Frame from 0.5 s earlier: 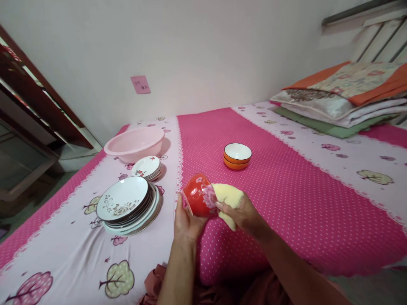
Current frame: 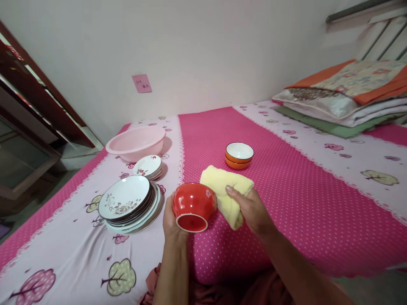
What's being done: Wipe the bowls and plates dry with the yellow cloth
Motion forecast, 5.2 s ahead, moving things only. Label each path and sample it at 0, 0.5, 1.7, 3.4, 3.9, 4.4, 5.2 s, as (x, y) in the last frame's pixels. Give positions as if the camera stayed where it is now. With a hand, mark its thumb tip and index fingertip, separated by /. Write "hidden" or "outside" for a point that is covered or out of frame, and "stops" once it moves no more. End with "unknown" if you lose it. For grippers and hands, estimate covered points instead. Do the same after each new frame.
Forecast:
red floral bowl: (194, 206) (196, 216) (200, 208) (198, 205) (205, 216) (204, 199) (187, 199)
yellow cloth: (226, 192) (212, 196) (227, 216) hidden (229, 212) (230, 206) (204, 208)
left hand: (175, 190)/(179, 194) (187, 190)/(189, 208) (188, 193)/(195, 192) (186, 201)/(190, 198) (183, 190)/(187, 201) (182, 192)/(186, 188) (170, 193)/(180, 194)
right hand: (225, 185)/(219, 182) (218, 204)/(207, 194) (227, 193)/(215, 191) unknown

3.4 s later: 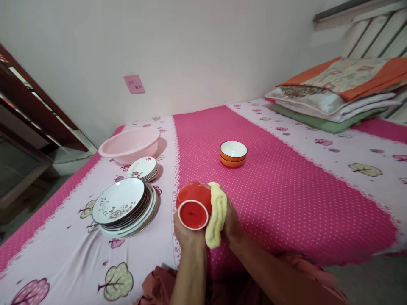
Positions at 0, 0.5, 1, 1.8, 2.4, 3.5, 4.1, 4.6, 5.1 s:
red floral bowl: (194, 205) (201, 215) (199, 199) (182, 200) (189, 199) (198, 204) (201, 204) (204, 208) (198, 206)
yellow cloth: hidden (223, 211) (225, 205) (199, 208) (208, 199) hidden (229, 199) (231, 208) (221, 209)
left hand: (182, 202)/(186, 199) (178, 192)/(183, 201) (178, 193)/(181, 189) (165, 195)/(175, 195) (173, 191)/(185, 198) (181, 197)/(183, 195) (183, 197)/(186, 194) (186, 198)/(189, 197) (179, 200)/(182, 199)

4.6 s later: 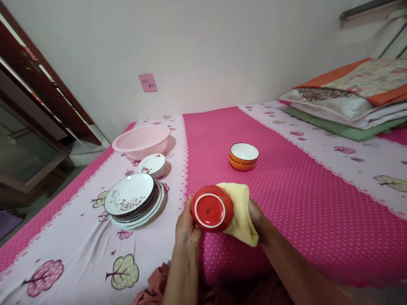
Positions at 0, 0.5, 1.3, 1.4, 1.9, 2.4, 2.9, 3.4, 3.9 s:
red floral bowl: (212, 208) (205, 206) (207, 207) (207, 207) (208, 208) (214, 206) (207, 210) (204, 200) (212, 194)
yellow cloth: (240, 211) (230, 211) (214, 197) (214, 197) (228, 191) (229, 198) (230, 205) (227, 212) (222, 207)
left hand: (194, 196)/(197, 196) (186, 198)/(189, 197) (203, 200)/(208, 215) (203, 200)/(208, 216) (179, 197)/(189, 206) (189, 194)/(195, 197) (187, 195)/(192, 195) (196, 200)/(198, 191) (203, 190)/(209, 191)
right hand: (230, 190)/(224, 200) (226, 187)/(216, 190) (213, 220)/(205, 193) (213, 218)/(205, 192) (236, 192)/(228, 179) unknown

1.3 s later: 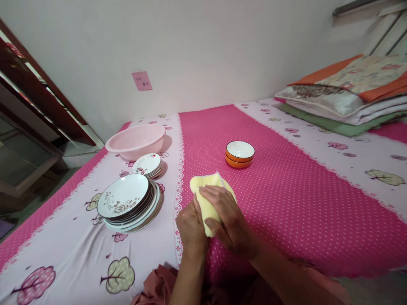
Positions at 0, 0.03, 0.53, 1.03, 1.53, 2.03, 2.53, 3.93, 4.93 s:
red floral bowl: (203, 207) (203, 207) (204, 208) (209, 205) (203, 209) (200, 200) (208, 193) (187, 214) (186, 211)
yellow cloth: (209, 197) (209, 197) (223, 191) (225, 197) (226, 204) (223, 211) (217, 206) (227, 201) (219, 207)
left hand: (199, 200)/(204, 215) (199, 200)/(203, 216) (175, 198)/(184, 206) (185, 194)/(191, 197) (183, 195)/(188, 195) (192, 199)/(194, 190) (198, 190)/(205, 190) (178, 214)/(181, 201) (179, 216)/(179, 209)
right hand: (208, 220)/(200, 193) (208, 218)/(200, 192) (231, 191)/(223, 178) unknown

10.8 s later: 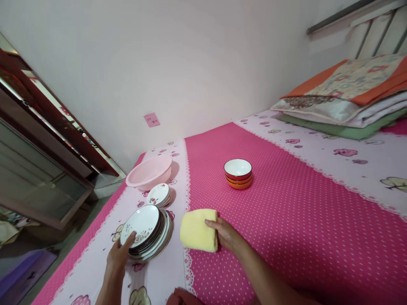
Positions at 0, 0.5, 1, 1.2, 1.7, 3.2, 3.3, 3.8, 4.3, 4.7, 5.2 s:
yellow cloth: (198, 230) (198, 230) (198, 230) (198, 229) (198, 230) (203, 187) (201, 200) (207, 219) (218, 201) (202, 218) (219, 217)
white floral plate with dark rim: (140, 225) (138, 227) (137, 228) (134, 231) (115, 230) (196, 215) (196, 216) (198, 217) (207, 219) stops
right hand: (204, 222)/(201, 218) (204, 222)/(200, 217) (204, 222)/(200, 218) (204, 222)/(200, 218) (204, 223)/(199, 218) (212, 203)/(205, 187) (212, 215)/(199, 201) (218, 235)/(205, 227) (221, 215)/(212, 209) (203, 233)/(194, 224) (217, 228)/(214, 234)

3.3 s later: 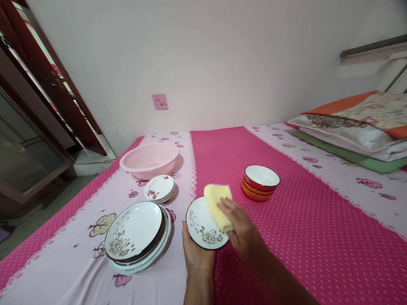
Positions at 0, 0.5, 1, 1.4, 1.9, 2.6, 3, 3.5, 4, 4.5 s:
yellow cloth: (219, 205) (220, 229) (231, 208) (215, 226) (236, 229) (238, 225) (222, 211) (213, 223) (218, 218) (252, 212)
white floral plate with dark rim: (208, 223) (209, 224) (220, 228) (221, 227) (219, 228) (219, 229) (218, 231) (222, 228) (215, 223) (227, 223)
left hand: (189, 218)/(199, 208) (192, 218)/(205, 211) (200, 218)/(211, 211) (200, 221)/(211, 215) (200, 218)/(212, 212) (203, 217)/(212, 212) (204, 218)/(211, 213) (206, 220)/(210, 217) (198, 214)/(209, 209) (213, 218)/(205, 206)
right hand: (231, 226)/(218, 206) (233, 252)/(217, 237) (234, 225)/(221, 215) (216, 247)/(203, 232) (233, 243)/(227, 248) (235, 240)/(228, 245) (221, 224)/(210, 215) (219, 243)/(205, 236) (220, 240)/(208, 223) (239, 208)/(230, 201)

